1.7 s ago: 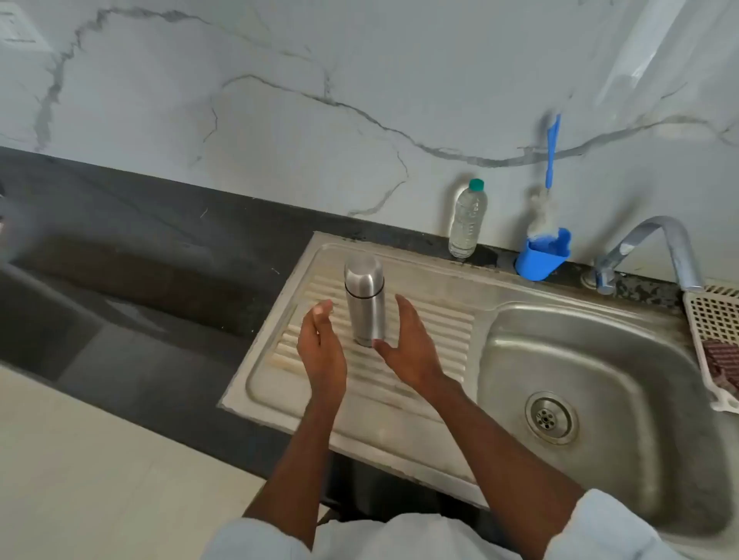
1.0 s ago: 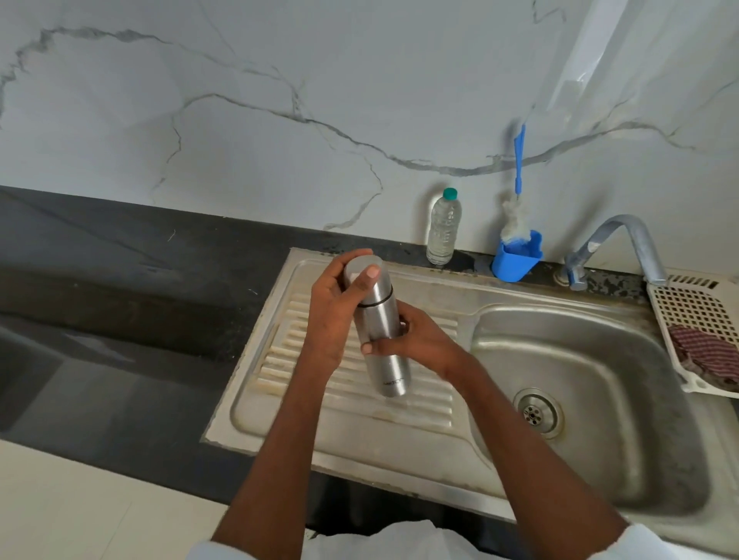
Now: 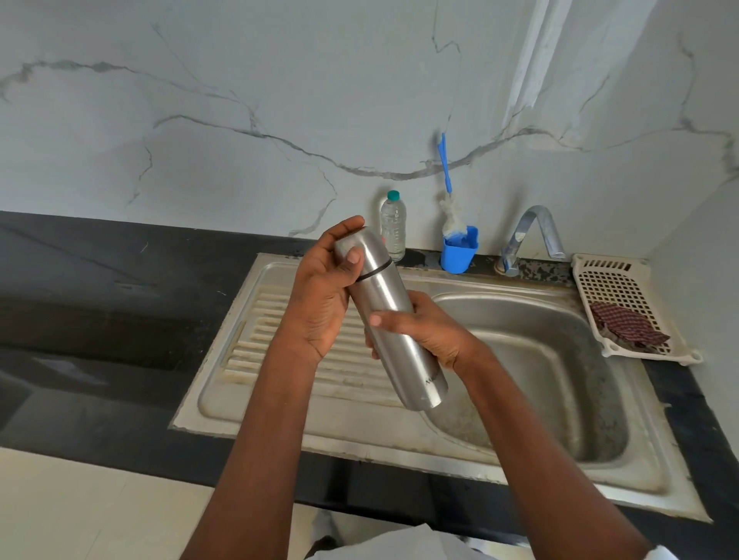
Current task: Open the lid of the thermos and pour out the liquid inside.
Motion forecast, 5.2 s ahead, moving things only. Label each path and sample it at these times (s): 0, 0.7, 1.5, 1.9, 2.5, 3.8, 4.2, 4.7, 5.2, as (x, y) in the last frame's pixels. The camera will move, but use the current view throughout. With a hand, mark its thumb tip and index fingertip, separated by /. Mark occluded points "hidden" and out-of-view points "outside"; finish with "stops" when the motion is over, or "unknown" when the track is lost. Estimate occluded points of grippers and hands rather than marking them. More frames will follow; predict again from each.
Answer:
stainless steel thermos body: (397, 337) (363, 338) (318, 346) (341, 345) (428, 347) (375, 337) (388, 330) (457, 322) (507, 374)
steel thermos cup lid: (363, 253) (319, 265) (268, 332) stops
black thermos stopper: hidden hidden (289, 297) (314, 286) (389, 274) (304, 301) (315, 341) (307, 343) (307, 343)
left hand: (368, 252)/(361, 228) (336, 275)/(326, 253) (281, 345)/(264, 320) (275, 276)/(279, 274) (395, 281)/(393, 259) (321, 309)/(304, 290) (328, 351)/(312, 324) (389, 341)/(376, 316) (428, 350)/(410, 325)
right hand: (364, 320)/(368, 307) (322, 333)/(340, 303) (284, 349)/(307, 321) (305, 339)/(325, 318) (392, 335)/(398, 319) (347, 342)/(362, 312) (362, 334)/(380, 307) (441, 343)/(447, 312) (493, 383)/(499, 354)

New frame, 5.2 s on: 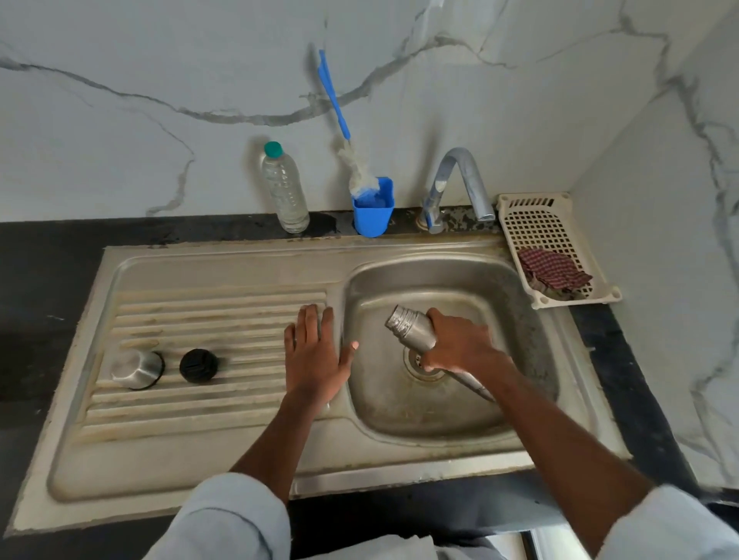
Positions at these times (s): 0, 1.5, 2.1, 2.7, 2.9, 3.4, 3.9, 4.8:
stainless steel thermos body: (441, 352) (456, 314) (450, 319) (290, 317) (249, 327) (236, 337) stops
left hand: (352, 340)/(327, 312) (349, 337)/(327, 313) (347, 321)/(338, 300) (314, 338)/(265, 304) (273, 334)/(224, 316) (256, 343)/(199, 317) (264, 344)/(175, 315) (357, 339)/(321, 288)
right hand: (427, 369)/(430, 331) (457, 302)/(429, 309) (469, 317)/(439, 316) (361, 320)/(339, 380) (334, 333)/(332, 367) (317, 333)/(326, 351) (314, 348)/(319, 349) (384, 200)/(356, 192)

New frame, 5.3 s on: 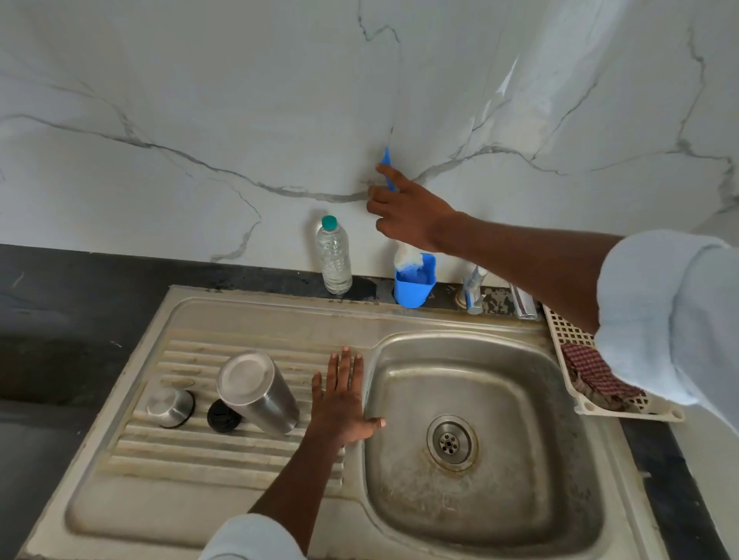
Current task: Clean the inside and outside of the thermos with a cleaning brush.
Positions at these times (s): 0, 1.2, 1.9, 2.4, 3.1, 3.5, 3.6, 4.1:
stainless steel thermos body: (260, 394) (260, 394) (260, 394) (273, 289) (336, 306) (282, 329) (282, 335) (321, 336)
blue and white bottle brush: (400, 219) (485, 458) (470, 460) (455, 418) (438, 404) (415, 401) (416, 391) (395, 391)
left hand: (383, 419)/(353, 352) (357, 437)/(363, 418) (311, 406)/(233, 399) (269, 255)/(245, 262) (341, 274)/(316, 275) (276, 298)/(259, 309) (269, 304)/(252, 315) (304, 303)/(291, 311)
right hand: (423, 209)/(415, 226) (496, 475)/(495, 488) (482, 460)/(482, 497) (460, 432)/(455, 441) (444, 413)/(440, 431) (450, 412)/(449, 427) (456, 401)/(457, 423) (427, 394)/(426, 425)

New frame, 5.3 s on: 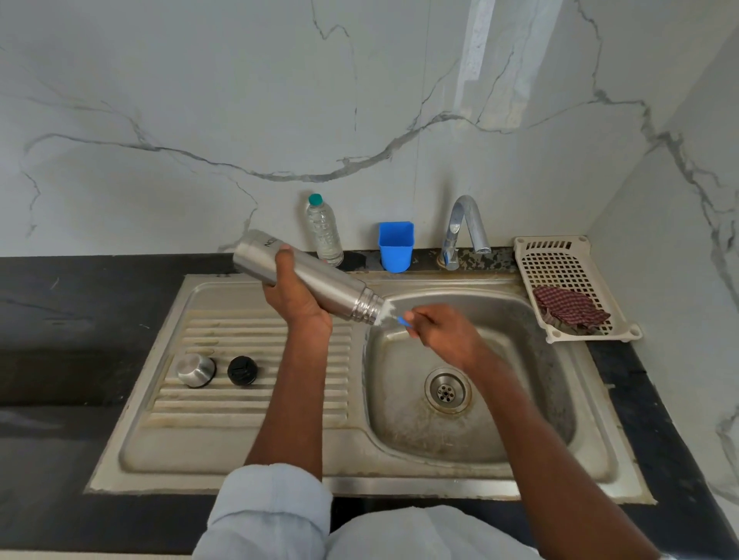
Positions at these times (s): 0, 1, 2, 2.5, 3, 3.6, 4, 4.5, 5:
stainless steel thermos body: (308, 278) (298, 290) (267, 276) (272, 289) (262, 278) (278, 279) (243, 269) (270, 286) (239, 281)
blue and white bottle brush: (394, 316) (383, 324) (385, 323) (390, 327) (382, 322) (359, 309) (371, 313) (358, 312) (372, 316)
left hand: (287, 251)/(280, 260) (272, 262)/(269, 272) (246, 251)/(243, 259) (256, 261)/(254, 272) (232, 244)/(256, 261) (236, 243)/(267, 259) (210, 241)/(243, 250) (234, 251)/(265, 264) (207, 252)/(239, 261)
right hand: (416, 315)/(425, 341) (409, 318)/(410, 345) (408, 322)/(406, 338) (406, 322)/(402, 346) (403, 325)/(395, 318) (383, 306)/(383, 326) (388, 314)/(387, 328) (377, 309)/(376, 331) (387, 318)/(389, 329)

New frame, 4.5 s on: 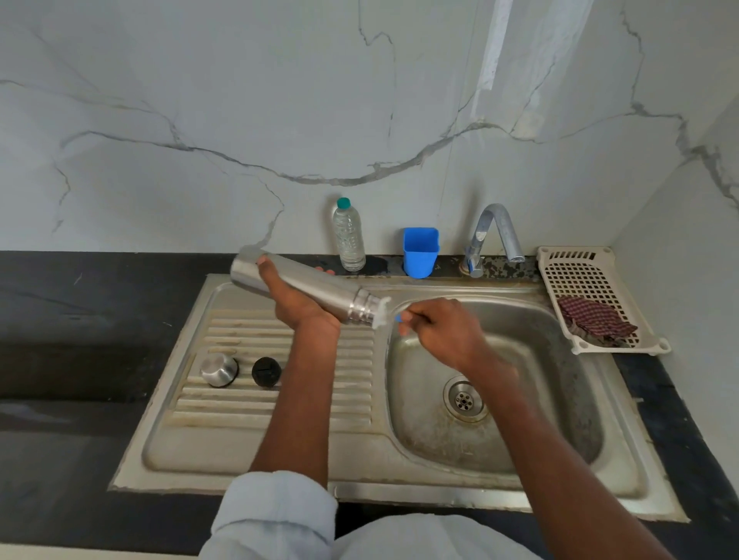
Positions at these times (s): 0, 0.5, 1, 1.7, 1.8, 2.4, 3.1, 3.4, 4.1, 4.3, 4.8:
stainless steel thermos body: (304, 288) (274, 282) (313, 281) (300, 282) (289, 287) (292, 287) (282, 256) (281, 280) (320, 295) (317, 279) (342, 266)
blue and white bottle brush: (391, 316) (406, 321) (385, 312) (396, 315) (412, 320) (413, 326) (402, 318) (397, 324) (391, 329) (384, 339) (409, 336)
left hand: (271, 251)/(298, 266) (246, 251)/(274, 262) (275, 245)/(302, 259) (263, 250)/(292, 262) (262, 253)/(291, 264) (266, 250)/(296, 260) (250, 242)/(275, 239) (246, 260)/(272, 261) (287, 259)/(312, 274) (290, 248)/(325, 258) (306, 245)/(345, 254)
right hand: (410, 314)/(410, 336) (421, 323)/(422, 334) (405, 312)/(405, 330) (413, 316)/(417, 336) (428, 312)/(430, 332) (423, 315)/(422, 342) (405, 329)/(404, 325) (399, 333)/(402, 336) (396, 338)/(401, 350) (397, 330)/(400, 360) (417, 332)/(422, 364)

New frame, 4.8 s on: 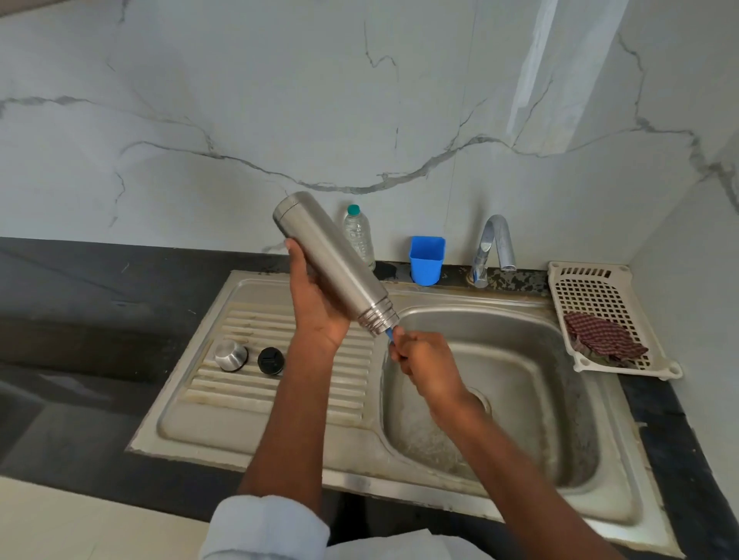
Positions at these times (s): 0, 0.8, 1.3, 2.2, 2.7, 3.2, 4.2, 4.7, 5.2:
stainless steel thermos body: (335, 263) (325, 278) (323, 258) (270, 247) (325, 261) (298, 259) (319, 276) (286, 245) (276, 231)
blue and white bottle brush: (389, 331) (391, 326) (379, 309) (398, 324) (383, 313) (401, 328) (383, 313) (384, 313) (388, 317)
left hand: (300, 241)/(341, 254) (301, 244)/(333, 262) (299, 231)/(325, 249) (251, 235)/(301, 237) (280, 238)/(328, 244) (260, 245)/(315, 245) (282, 257)/(318, 266) (276, 257)/(327, 255) (270, 229)/(292, 229)
right hand: (398, 329)/(398, 358) (401, 326)/(409, 355) (383, 311)/(391, 338) (405, 318)/(419, 349) (402, 308)/(414, 339) (420, 322)/(434, 353) (387, 311)/(397, 333) (387, 310)/(399, 337) (398, 315)/(404, 345)

